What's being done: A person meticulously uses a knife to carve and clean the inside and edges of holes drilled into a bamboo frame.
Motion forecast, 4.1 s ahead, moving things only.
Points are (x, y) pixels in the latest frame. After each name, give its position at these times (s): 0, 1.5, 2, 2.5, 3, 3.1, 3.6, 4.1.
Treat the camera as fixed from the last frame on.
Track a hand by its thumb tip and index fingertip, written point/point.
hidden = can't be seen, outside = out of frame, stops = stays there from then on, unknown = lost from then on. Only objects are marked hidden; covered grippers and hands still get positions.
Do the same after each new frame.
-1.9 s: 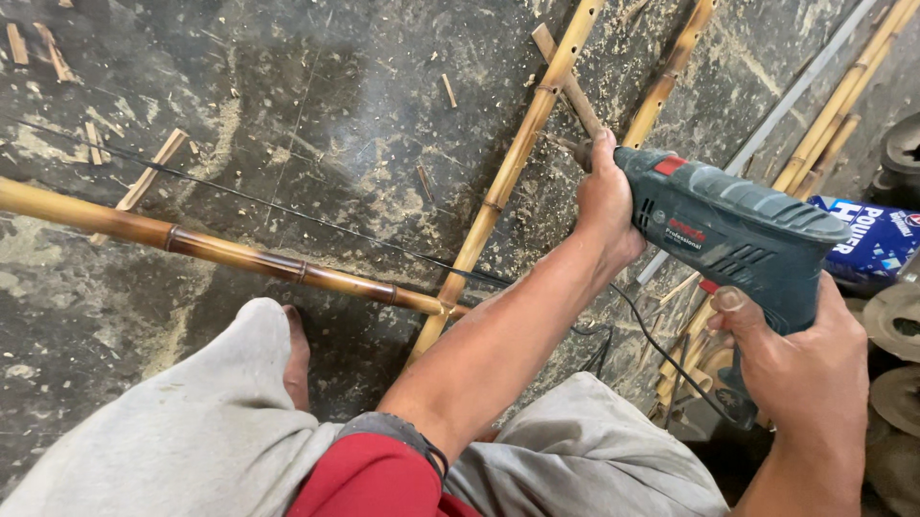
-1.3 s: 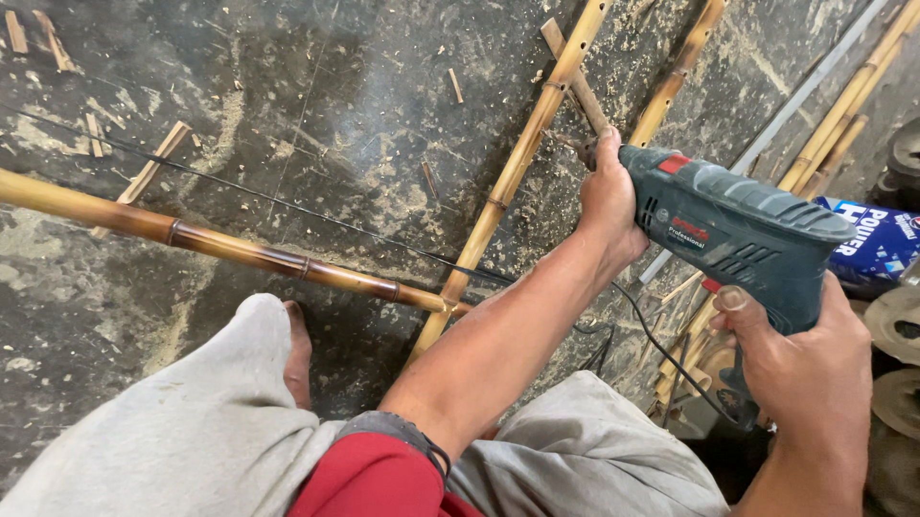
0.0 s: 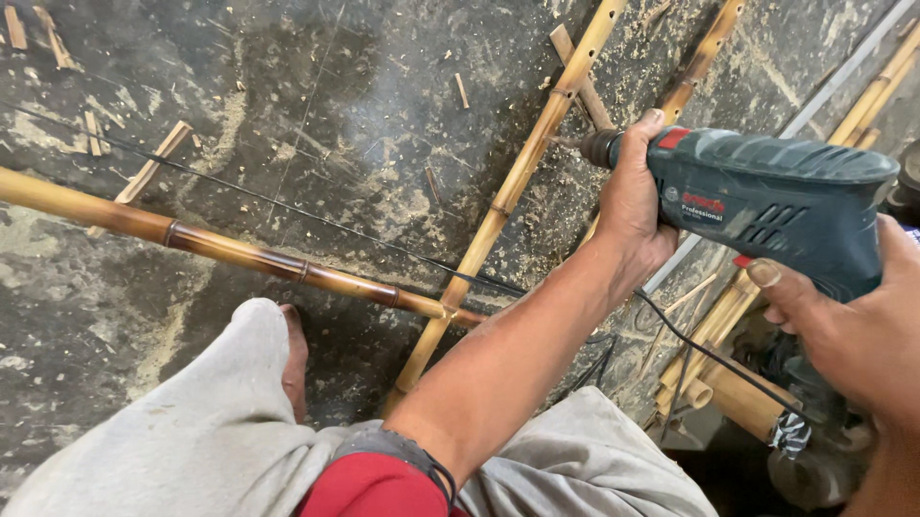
teal Bosch electric drill: (755, 198) (727, 167) (727, 178) (747, 195) (762, 213) (761, 215) (737, 204) (748, 293)
left hand: (656, 115)/(672, 135) (622, 93)/(654, 119) (630, 100)/(660, 126) (657, 114)/(673, 134) (675, 130)/(685, 149) (677, 131)/(691, 148) (658, 127)/(674, 148) (607, 174)/(696, 197)
right hand: (757, 256)/(800, 237) (729, 233)/(793, 174) (727, 242)/(780, 205) (753, 256)/(791, 243) (770, 277)/(792, 282) (763, 275)/(784, 277) (749, 268)/(786, 252) (745, 370)/(814, 330)

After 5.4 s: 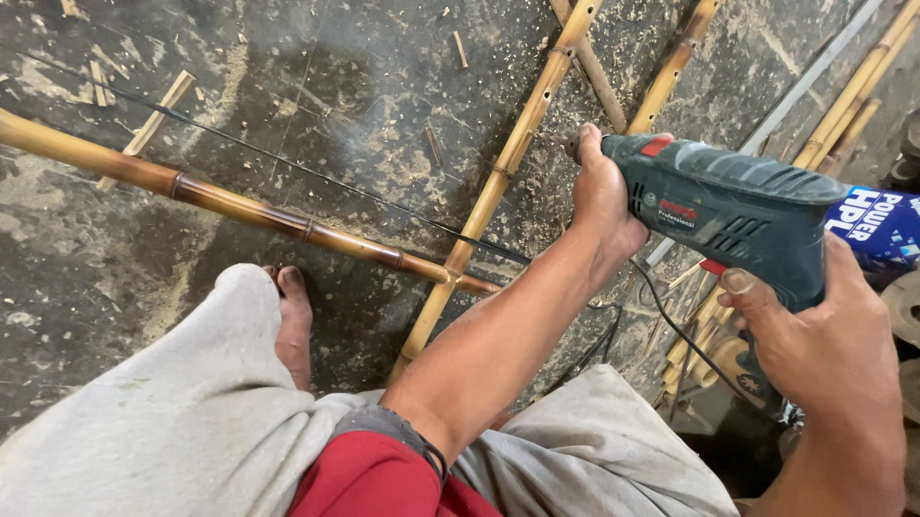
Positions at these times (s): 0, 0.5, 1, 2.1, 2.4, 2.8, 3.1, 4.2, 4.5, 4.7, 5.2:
teal Bosch electric drill: (719, 208) (721, 198) (732, 198) (728, 188) (723, 185) (722, 184) (726, 186) (708, 254) (693, 267) stops
left hand: (584, 126)/(664, 138) (633, 114)/(659, 137) (639, 115)/(659, 132) (632, 112)/(668, 127) (625, 108)/(655, 127) (621, 107)/(651, 125) (625, 110)/(659, 129) (572, 160)/(668, 178) (559, 186)/(638, 202) (561, 185)/(638, 201) (555, 182)/(618, 198)
right hand: (726, 268)/(776, 234) (738, 260)/(805, 205) (739, 257)/(781, 223) (738, 252)/(777, 222) (734, 246)/(774, 218) (731, 246)/(772, 202) (733, 250)/(766, 222) (720, 321)/(795, 276) (707, 335)/(770, 297) (702, 335)/(774, 292) (703, 332)/(773, 286)

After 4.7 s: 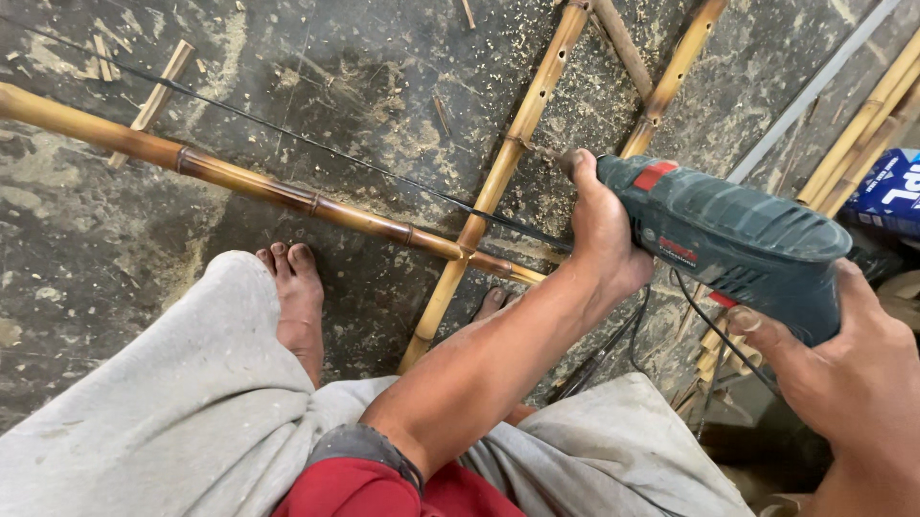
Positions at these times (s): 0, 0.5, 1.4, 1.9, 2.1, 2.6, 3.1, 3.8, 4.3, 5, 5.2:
teal Bosch electric drill: (723, 234) (721, 229) (710, 187) (714, 194) (714, 191) (732, 190) (744, 206) (743, 201) (725, 174) (753, 287) (706, 324)
left hand: (575, 152)/(660, 164) (568, 149)/(637, 162) (586, 105)/(628, 115) (587, 110)/(628, 121) (585, 109)/(626, 121) (595, 108)/(628, 124) (617, 118)/(649, 129) (618, 119)/(661, 132) (601, 109)/(640, 124) (734, 165)/(769, 190) (742, 256)/(734, 267)
right hand: (735, 310)/(821, 262) (735, 306)/(819, 254) (706, 243)/(761, 180) (721, 260)/(782, 189) (721, 258)/(782, 195) (739, 252)/(796, 191) (751, 267)/(808, 220) (755, 260)/(857, 190) (739, 222)/(769, 179) outside/(826, 279) (809, 327)/(718, 322)

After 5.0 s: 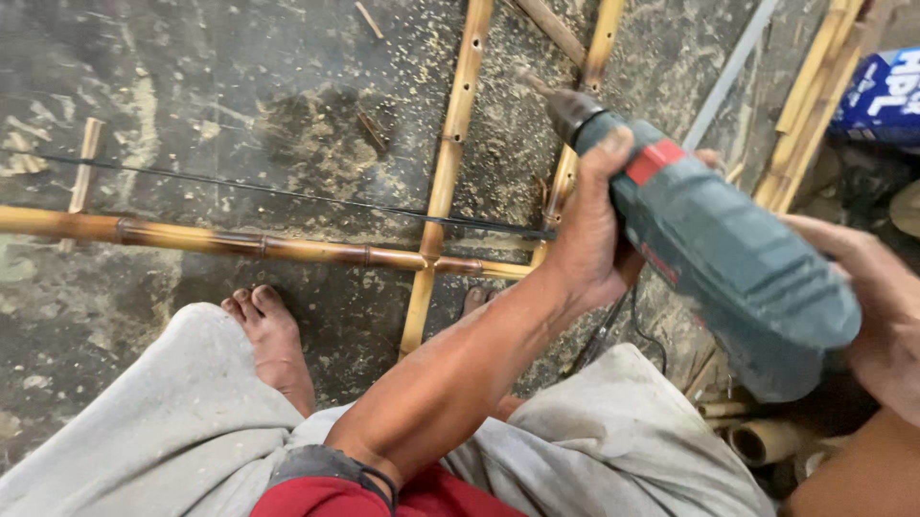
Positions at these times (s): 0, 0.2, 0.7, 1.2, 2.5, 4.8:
teal Bosch electric drill: (712, 244) (679, 292) (659, 242) (636, 238) (621, 249) (621, 249)
left hand: (628, 134)/(677, 150) (670, 222)/(670, 232) (593, 306)/(579, 279) (550, 351)/(538, 326) (532, 320)/(523, 308) (427, 272)/(433, 242)
right hand: (870, 281)/(772, 224) (766, 277)/(682, 287) (620, 259)/(694, 214) (607, 240)/(664, 217) (647, 327)/(659, 328) unknown

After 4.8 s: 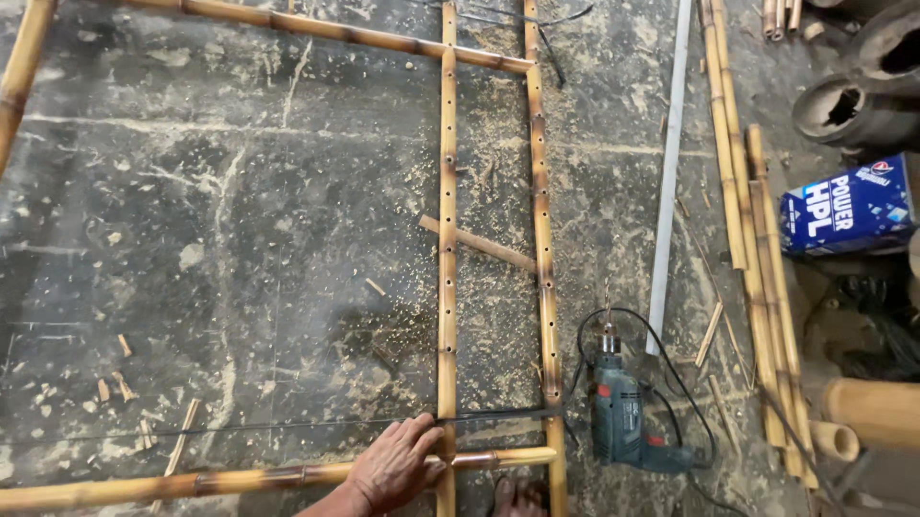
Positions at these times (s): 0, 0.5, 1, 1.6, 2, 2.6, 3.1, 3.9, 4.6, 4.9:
curved knife with dark handle: hidden (745, 486) (664, 442) (526, 444) (515, 454) (507, 435) stops
left hand: (439, 463)/(439, 433) (443, 478)/(420, 460) (436, 474)/(421, 453) (432, 457)/(401, 451) (435, 451)/(405, 448) (439, 399)/(418, 411) (442, 395)/(418, 414) stops

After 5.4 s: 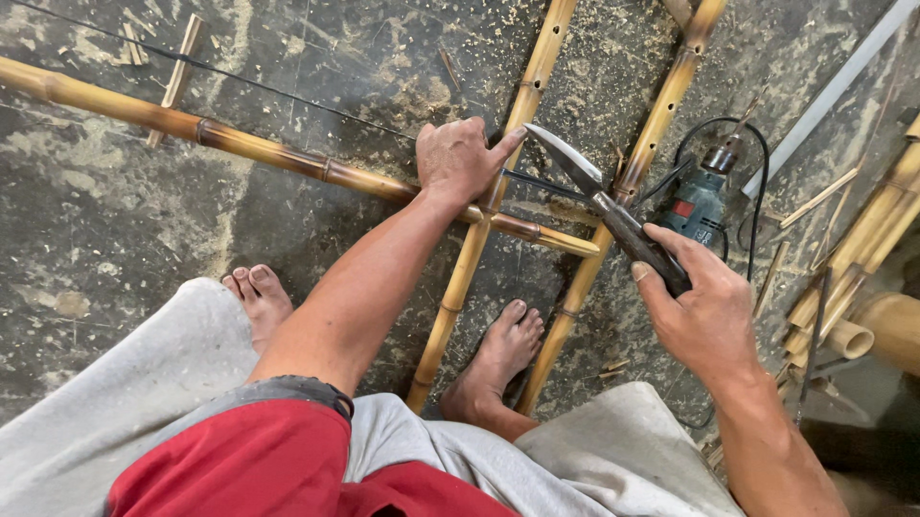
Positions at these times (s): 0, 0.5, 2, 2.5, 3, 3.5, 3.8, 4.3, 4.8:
curved knife with dark handle: (602, 200) (602, 199) (590, 164) (605, 217) (588, 230) (588, 228) (587, 226) (574, 193) (565, 180)
left hand: (522, 132)/(477, 151) (522, 133)/(477, 152) (514, 162)/(487, 167) (515, 170)/(484, 162) (514, 167)/(483, 162) (514, 168)/(483, 161) (514, 167)/(484, 163) (495, 184)/(465, 158) (480, 163)/(465, 152)
right hand: (642, 267)/(650, 228) (641, 267)/(648, 228) (648, 221)/(612, 172) (643, 286)/(655, 240) (628, 296)/(635, 253) (627, 296)/(633, 249) (626, 295)/(632, 245) (621, 254)/(614, 204) (621, 235)/(608, 185)

